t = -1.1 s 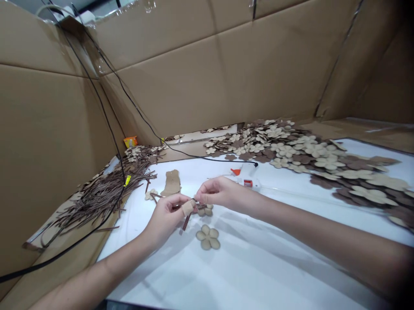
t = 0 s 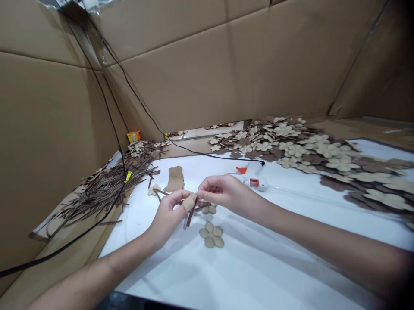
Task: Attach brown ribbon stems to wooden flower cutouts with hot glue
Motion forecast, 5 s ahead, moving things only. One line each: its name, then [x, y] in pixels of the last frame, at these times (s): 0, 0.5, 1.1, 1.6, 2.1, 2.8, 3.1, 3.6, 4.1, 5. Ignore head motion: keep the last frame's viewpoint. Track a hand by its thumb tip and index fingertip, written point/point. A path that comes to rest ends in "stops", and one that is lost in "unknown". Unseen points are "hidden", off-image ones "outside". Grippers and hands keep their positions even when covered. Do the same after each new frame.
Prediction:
folded brown ribbon stem: [192, 211] [188, 213] [188, 216] [193, 212] [188, 218] [183, 212] [182, 214] [181, 219] [179, 220] [198, 243]
beige five-petal flower cutout: [212, 235] [212, 235] [212, 235] [212, 235] [212, 235] [212, 235] [212, 235] [212, 235] [222, 245] [226, 248]
left hand: [196, 197]/[199, 203] [194, 196]/[196, 203] [196, 196]/[197, 206] [195, 197]/[197, 205] [198, 200]/[195, 206] [191, 192]/[189, 202] [192, 192]/[189, 201] [192, 195]/[190, 203] [192, 196]/[188, 205] [222, 239]/[217, 250]
right hand: [195, 194]/[200, 200] [195, 194]/[197, 200] [198, 195]/[199, 203] [200, 194]/[202, 203] [199, 198]/[203, 206] [212, 201]/[204, 204] [221, 219]/[200, 225] [228, 252]/[216, 237] [222, 263]/[216, 238] [223, 239]/[222, 241]

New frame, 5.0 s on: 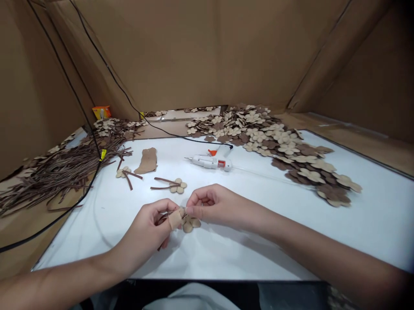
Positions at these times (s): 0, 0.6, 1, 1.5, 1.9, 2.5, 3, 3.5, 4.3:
folded brown ribbon stem: [162, 220] [175, 230] [170, 238] [172, 240] [175, 234] [181, 229] [179, 229] [183, 224] hidden
left hand: [186, 213]/[180, 224] [182, 203]/[190, 232] [191, 212]/[185, 228] [190, 215]/[180, 229] [191, 221]/[180, 229] [186, 224]/[179, 229] [190, 225]/[180, 227] [187, 225]/[169, 231] [173, 238]/[188, 226]
right hand: [186, 213]/[186, 215] [191, 214]/[190, 219] [194, 213]/[192, 218] [196, 215]/[193, 220] [197, 219]/[194, 221] [197, 221]/[196, 223] [190, 218]/[192, 219] [189, 217]/[190, 215] [196, 218]/[193, 216]

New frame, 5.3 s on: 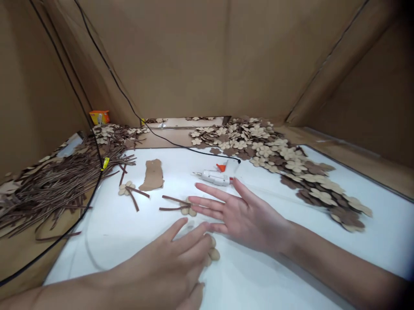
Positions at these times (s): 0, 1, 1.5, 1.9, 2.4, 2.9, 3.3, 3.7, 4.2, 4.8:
left hand: [208, 283]/[213, 253] [205, 309]/[215, 257] [202, 305]/[211, 256] [200, 302]/[208, 258] [199, 299]/[209, 260] [200, 298]/[210, 263] [203, 304]/[216, 262] [198, 296]/[211, 259] stops
right hand: [230, 177]/[196, 186] [217, 227]/[205, 242] [248, 243]/[227, 240] [288, 228]/[275, 239] [401, 172]/[356, 194] [343, 216]/[314, 192] [215, 262]/[208, 249] [235, 228]/[233, 229] [238, 226]/[233, 229] [232, 210]/[234, 215]

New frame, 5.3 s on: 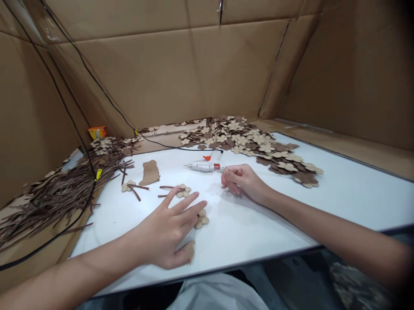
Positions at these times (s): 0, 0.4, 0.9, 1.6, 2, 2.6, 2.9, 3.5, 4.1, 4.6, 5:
right hand: [221, 170]/[226, 186] [232, 156]/[242, 179] [233, 169]/[236, 174] [241, 149]/[249, 171] [236, 159]/[238, 168] [238, 155]/[249, 177] [233, 165]/[235, 172] [233, 157]/[241, 175] [230, 157]/[243, 176] [227, 160]/[244, 179] [231, 156]/[238, 171]

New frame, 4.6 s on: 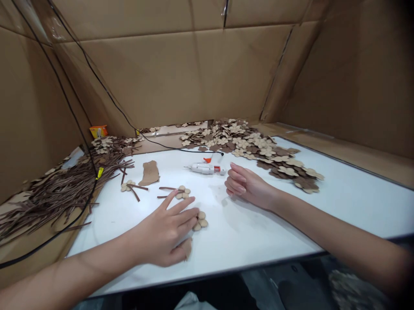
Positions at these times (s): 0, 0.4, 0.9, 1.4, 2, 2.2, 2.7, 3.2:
right hand: [228, 163]/[244, 182] [232, 159]/[238, 174] [231, 163]/[241, 171] [238, 157]/[243, 170] [234, 161]/[234, 163] [228, 167]/[225, 161] [229, 162]/[232, 164] [229, 163]/[231, 161]

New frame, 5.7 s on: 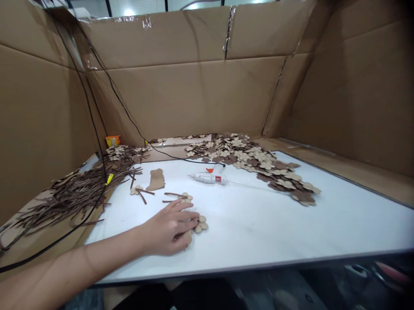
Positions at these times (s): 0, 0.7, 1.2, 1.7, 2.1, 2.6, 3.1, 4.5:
folded brown ribbon stem: hidden [196, 232] [196, 237] [200, 242] [198, 242] [197, 235] [206, 242] [200, 238]
left hand: [189, 234]/[201, 227] [191, 228]/[204, 223] [190, 217]/[200, 220] [199, 229]/[200, 224] [202, 230]/[200, 224] [202, 230]/[198, 228] [197, 219]/[195, 227] [198, 222]/[195, 231]

